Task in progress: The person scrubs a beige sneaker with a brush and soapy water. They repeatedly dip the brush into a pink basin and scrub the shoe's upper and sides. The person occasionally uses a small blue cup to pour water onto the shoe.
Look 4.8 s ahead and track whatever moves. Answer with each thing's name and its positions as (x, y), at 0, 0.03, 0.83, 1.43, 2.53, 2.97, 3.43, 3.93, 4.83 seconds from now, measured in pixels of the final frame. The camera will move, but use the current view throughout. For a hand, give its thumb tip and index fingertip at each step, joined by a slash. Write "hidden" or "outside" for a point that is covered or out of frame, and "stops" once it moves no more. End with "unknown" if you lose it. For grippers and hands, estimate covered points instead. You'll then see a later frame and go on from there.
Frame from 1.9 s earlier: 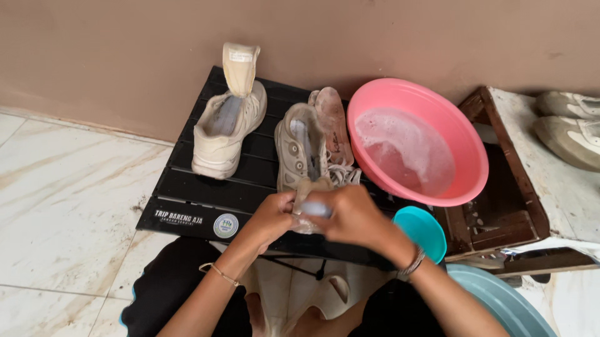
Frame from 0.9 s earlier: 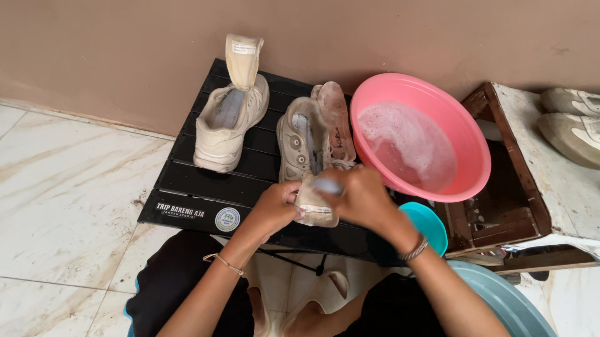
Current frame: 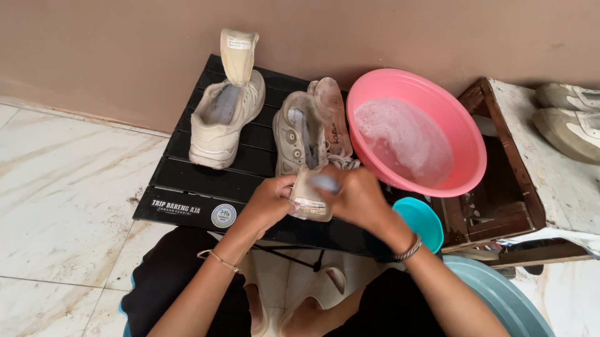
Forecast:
grey-blue scrub brush: (324, 183) (317, 191) (334, 178) (337, 169) (336, 169) (327, 175) (331, 175) (328, 179) (339, 177)
left hand: (302, 207)/(305, 180) (302, 206)/(305, 179) (320, 183)/(318, 167) (311, 174)/(328, 150) (321, 185)/(318, 169) (321, 186)/(318, 171) (319, 188)/(319, 172) stops
right hand: (314, 193)/(318, 186) (308, 198)/(313, 190) (325, 184)/(324, 175) (329, 174)/(331, 164) (335, 172)/(336, 175) (319, 190)/(327, 196) (323, 187)/(331, 192) (317, 195)/(325, 201) (326, 184)/(342, 193)

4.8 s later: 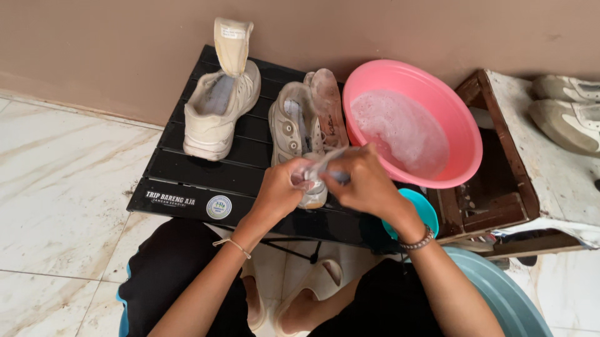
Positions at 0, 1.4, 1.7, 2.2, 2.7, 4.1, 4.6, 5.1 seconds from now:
grey-blue scrub brush: (332, 168) (326, 170) (332, 167) (319, 173) (316, 177) (317, 169) (333, 159) (355, 143)
left hand: (313, 184)/(315, 163) (307, 181)/(300, 159) (309, 184)/(300, 159) (305, 183)/(299, 157) (301, 184)/(297, 155) (301, 183)/(300, 160) (302, 185)/(299, 163) (303, 188)/(301, 165)
right hand: (320, 175)/(336, 184) (313, 183)/(325, 188) (321, 175)/(332, 182) (309, 190)/(315, 193) (301, 193)/(317, 200) (307, 189)/(313, 189) (321, 172)/(330, 172) (357, 141)/(356, 145)

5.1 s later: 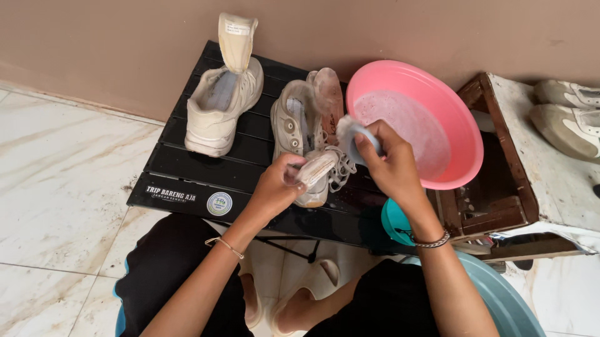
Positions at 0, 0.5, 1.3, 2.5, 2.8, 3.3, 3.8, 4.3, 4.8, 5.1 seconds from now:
grey-blue scrub brush: (359, 141) (329, 153) (333, 154) (338, 151) (320, 159) (310, 165) (331, 139) (313, 165) (328, 156) (329, 151)
right hand: (361, 139)/(359, 144) (320, 175)/(319, 174) (325, 169)/(331, 174) (330, 143)/(335, 150) (317, 144)/(318, 145) (304, 155)/(309, 164) (324, 133)/(327, 136) (304, 158)/(309, 160) (315, 152)/(320, 151) (322, 142)/(328, 145)

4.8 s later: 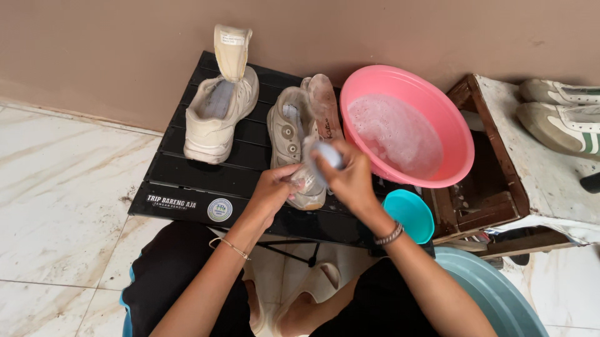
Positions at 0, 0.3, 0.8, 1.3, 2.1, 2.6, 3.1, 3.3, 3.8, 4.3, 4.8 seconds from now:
grey-blue scrub brush: (324, 158) (325, 154) (389, 145) (319, 181) (313, 165) (315, 153) (310, 178) (324, 162) (313, 183) (320, 183) (322, 190)
left hand: (307, 182)/(304, 165) (298, 179)/(295, 166) (301, 185)/(292, 170) (297, 186)/(293, 174) (299, 190)/(298, 173) (300, 191)/(301, 168) (291, 198)/(300, 171) (295, 200)/(306, 170) (292, 200)/(304, 169) (287, 189)/(294, 161) (286, 191)/(295, 163)
right hand: (311, 155)/(316, 154) (318, 145)/(324, 148) (381, 149)/(391, 143) (305, 189)/(301, 180) (298, 167)/(303, 161) (305, 155)/(309, 149) (297, 184)/(298, 176) (315, 162)/(319, 155) (298, 192)/(300, 186) (307, 189)/(311, 180) (315, 199)/(316, 190)

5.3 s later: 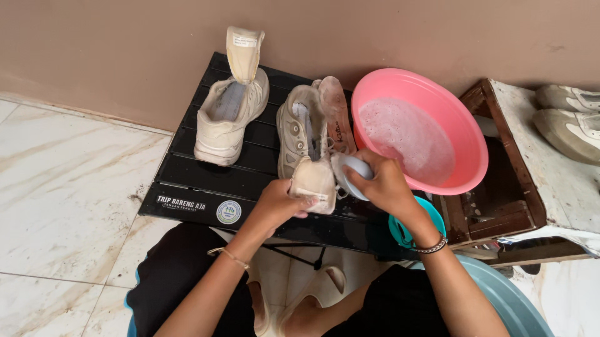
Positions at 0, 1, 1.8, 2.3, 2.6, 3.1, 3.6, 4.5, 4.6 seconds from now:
grey-blue scrub brush: (352, 174) (332, 165) (328, 165) (333, 170) (331, 170) (318, 186) (337, 160) (335, 168) (318, 190)
left hand: (316, 201)/(309, 189) (312, 182)/(308, 172) (307, 179)/(300, 168) (305, 181)/(303, 169) (305, 183)/(299, 165) (306, 182)/(305, 165) (312, 187)/(310, 167) (313, 192)/(314, 163) (307, 191)/(310, 158)
right hand: (345, 172)/(349, 165) (334, 157)/(331, 158) (331, 164)/(329, 168) (333, 162)/(329, 168) (333, 162)/(330, 171) (317, 180)/(320, 193) (334, 156)/(335, 160) (329, 166)/(331, 170) (315, 186)/(316, 196)

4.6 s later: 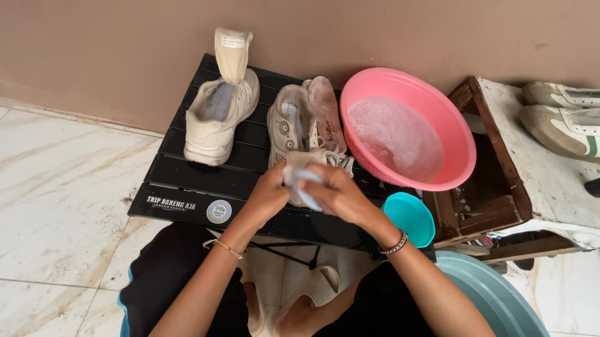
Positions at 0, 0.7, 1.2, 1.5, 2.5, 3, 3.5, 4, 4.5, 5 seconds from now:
beige sneaker: (294, 146) (295, 146) (292, 143) (294, 145) (298, 166) (298, 165) (297, 165) (295, 160) (297, 166) (297, 166)
grey-blue scrub brush: (305, 186) (323, 161) (311, 168) (313, 156) (352, 151) (345, 164) (311, 148) (291, 172) (310, 144) (313, 146)
left hand: (296, 188)/(299, 156) (300, 194)/(301, 182) (304, 200)/(299, 186) (298, 198)/(297, 185) (287, 149)/(294, 154) (296, 147)/(299, 145) (290, 141)/(295, 141) (277, 136)/(290, 142) (283, 133)/(299, 140) (277, 131)/(295, 138)
right hand: (301, 182)/(302, 192) (313, 163)/(325, 165) (301, 172)/(308, 174) (300, 163)/(308, 160) (347, 147)/(354, 139) (338, 159)/(342, 147) (300, 148)/(306, 136) (284, 176)/(287, 164) (297, 140)/(304, 138) (301, 146)/(305, 139)

